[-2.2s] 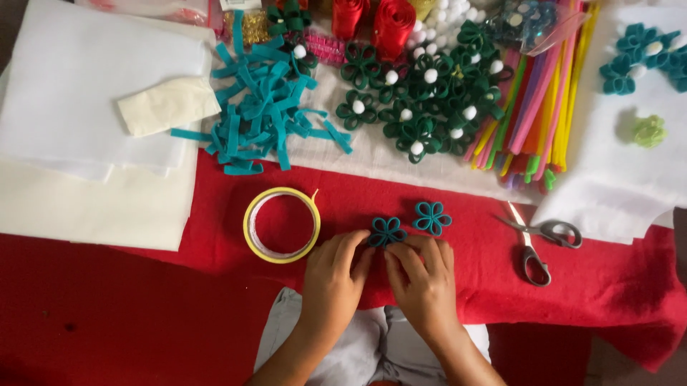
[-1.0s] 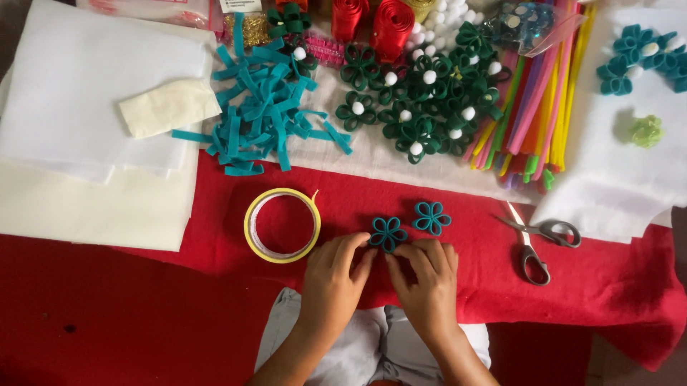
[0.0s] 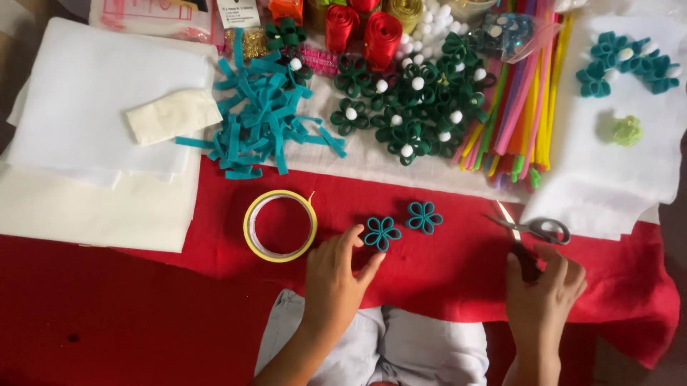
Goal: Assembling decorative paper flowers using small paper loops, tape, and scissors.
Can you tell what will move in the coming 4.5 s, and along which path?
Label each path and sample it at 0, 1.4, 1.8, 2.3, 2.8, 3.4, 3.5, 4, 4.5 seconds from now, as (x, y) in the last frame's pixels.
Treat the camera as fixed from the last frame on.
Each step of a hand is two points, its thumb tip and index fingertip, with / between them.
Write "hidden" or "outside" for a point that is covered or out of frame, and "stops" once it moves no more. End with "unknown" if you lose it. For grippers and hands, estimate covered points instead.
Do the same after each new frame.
yellow tape roll: (280, 226) (280, 226) (280, 226) (278, 230) (373, 321) (384, 333) (384, 333) (383, 330) (383, 326)
black-handled scissors: (522, 232) (522, 237) (522, 239) (558, 256) (453, 335) (459, 343) (458, 342) (454, 336) (447, 326)
left hand: (380, 256)/(359, 227) (374, 255)/(355, 226) (376, 258)/(356, 229) (313, 251)/(268, 201) outside/(375, 273) outside/(386, 285) outside/(387, 286) outside/(389, 286) outside/(390, 285)
right hand: (511, 263)/(536, 248) (523, 272)/(546, 242) (525, 270)/(545, 246) (529, 283)/(528, 283) outside/(420, 317) outside/(413, 313) outside/(416, 313) outside/(427, 329) (457, 376)/(438, 333)

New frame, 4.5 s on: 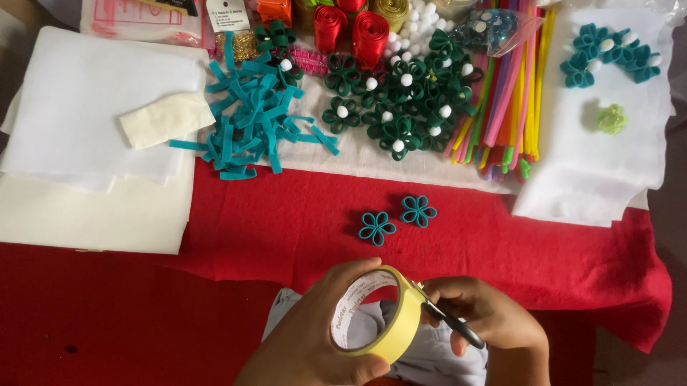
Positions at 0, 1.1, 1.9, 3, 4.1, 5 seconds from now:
yellow tape roll: (377, 315) (277, 209) stops
black-handled scissors: (439, 312) (410, 275) (503, 232) (493, 234) stops
teal petal strip: hidden hidden hidden (270, 129) (403, 253) (408, 260)
small sliver of tape: hidden hidden hidden (196, 182) (389, 225) (393, 237)
left hand: (385, 368)/(380, 272) (378, 266)/(384, 250) (265, 209)/(251, 182) (219, 206)/(187, 187) (399, 256)/(385, 231) (400, 277)/(390, 241)
right hand: (451, 362)/(432, 322) (422, 307)/(431, 253) (498, 266)/(523, 229) (273, 137)/(268, 129) (406, 277)/(404, 263) (416, 276)/(419, 264)

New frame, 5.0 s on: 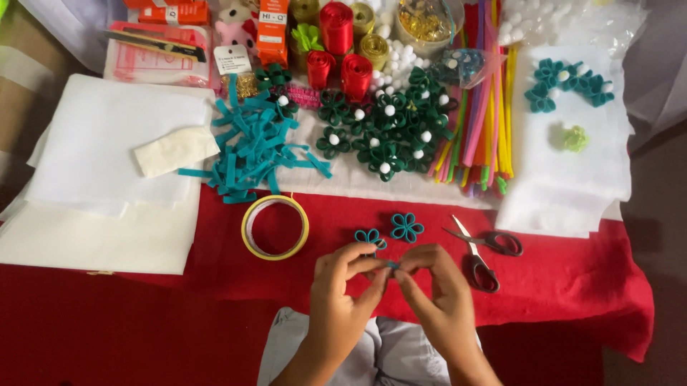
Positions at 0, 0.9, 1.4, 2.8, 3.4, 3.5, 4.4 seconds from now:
teal petal strip: (392, 265) (388, 285) (396, 294) (393, 297) (395, 299) stops
small sliver of tape: (378, 244) (418, 256) (431, 265) (421, 289) (414, 300) stops
left hand: (385, 281)/(374, 247) (383, 297)/(378, 261) (401, 306)/(388, 265) (395, 311)/(395, 294) (398, 312)/(397, 296) stops
right hand: (400, 281)/(402, 269) (416, 295)/(421, 257) (408, 306)/(438, 261) (418, 314)/(425, 287) (412, 314)/(413, 303) (411, 312)/(413, 300) (407, 310)/(417, 299)

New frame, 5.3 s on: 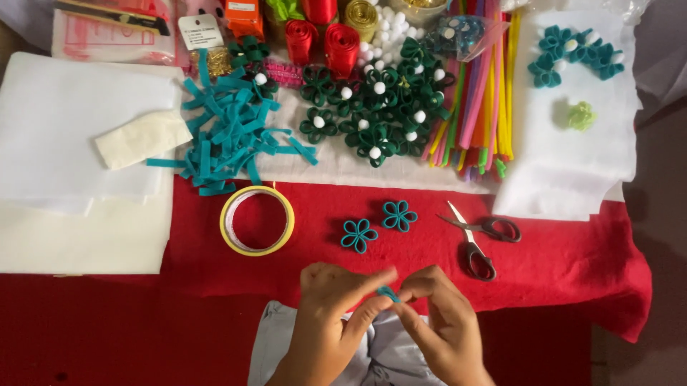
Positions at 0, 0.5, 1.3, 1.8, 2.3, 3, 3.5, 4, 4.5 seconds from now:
teal petal strip: (389, 294) (402, 285) (406, 265) (400, 257) (399, 256) (396, 264) (400, 263) (399, 273) (399, 268)
left hand: (393, 307)/(394, 275) (381, 316)/(391, 274) (367, 301)/(366, 267) (368, 295)/(376, 273) (378, 276)/(387, 255) (372, 283)/(381, 264) (370, 291)/(373, 265) (392, 308)/(387, 263) (394, 324)/(389, 275)
right hand: (395, 311)/(399, 304) (405, 298)/(414, 295) (415, 276)/(417, 271) (407, 272)/(412, 267) (406, 269)/(409, 260) (408, 271)/(407, 257) (411, 272)/(412, 262) (405, 287)/(409, 279) (406, 280)/(409, 274)

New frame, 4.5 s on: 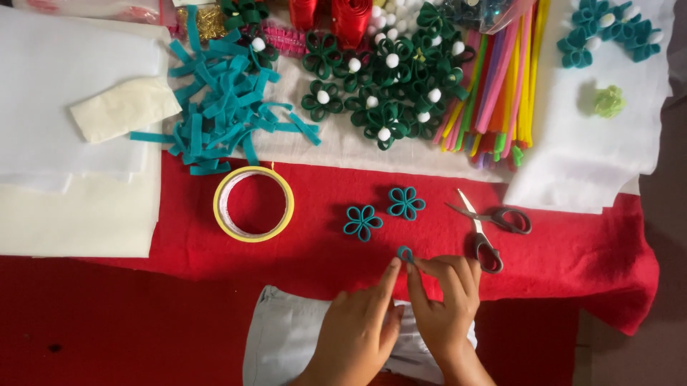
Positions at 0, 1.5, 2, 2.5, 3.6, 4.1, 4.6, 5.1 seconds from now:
yellow tape roll: (253, 204) (253, 204) (253, 204) (253, 204) (253, 204) (253, 204) (255, 207) (319, 295)
teal petal strip: (405, 254) (397, 238) (396, 238) (396, 238) (394, 239) (388, 238) (391, 246) (391, 246)
left hand: (397, 312)/(395, 262) (350, 273)/(354, 249) (352, 274)/(358, 250) (342, 271)/(345, 246) (343, 274)/(347, 250) (289, 241)/(288, 213) (293, 231)/(244, 171) (318, 360)/(326, 238)
right hand: (411, 267)/(416, 262) (402, 249)/(400, 240) (391, 245)/(398, 227) (407, 252)/(413, 239) (403, 251)/(403, 242) (394, 248)/(400, 239) (479, 247)/(507, 217) (486, 263)/(505, 238)

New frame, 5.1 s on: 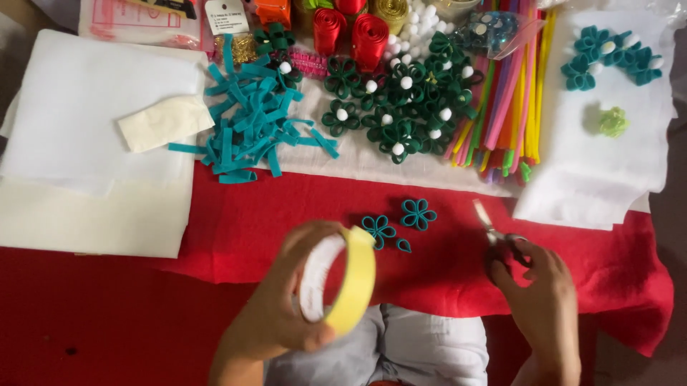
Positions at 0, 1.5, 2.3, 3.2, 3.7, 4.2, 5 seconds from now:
yellow tape roll: (337, 281) (393, 335) (366, 326) (372, 334) stops
black-handled scissors: (497, 239) (467, 276) (442, 325) (433, 328) stops
left hand: (335, 340)/(343, 234) (386, 374)/(394, 276) (359, 362)/(371, 277) (368, 374)/(390, 286) (369, 378)/(390, 285) (370, 379)/(394, 286) (367, 372)/(390, 274)
right hand: (497, 270)/(516, 246) (431, 302)/(429, 292) (448, 367)/(420, 324) (441, 374)/(414, 338) (445, 374)/(415, 334) (441, 375)/(419, 338) (439, 369)/(420, 334)

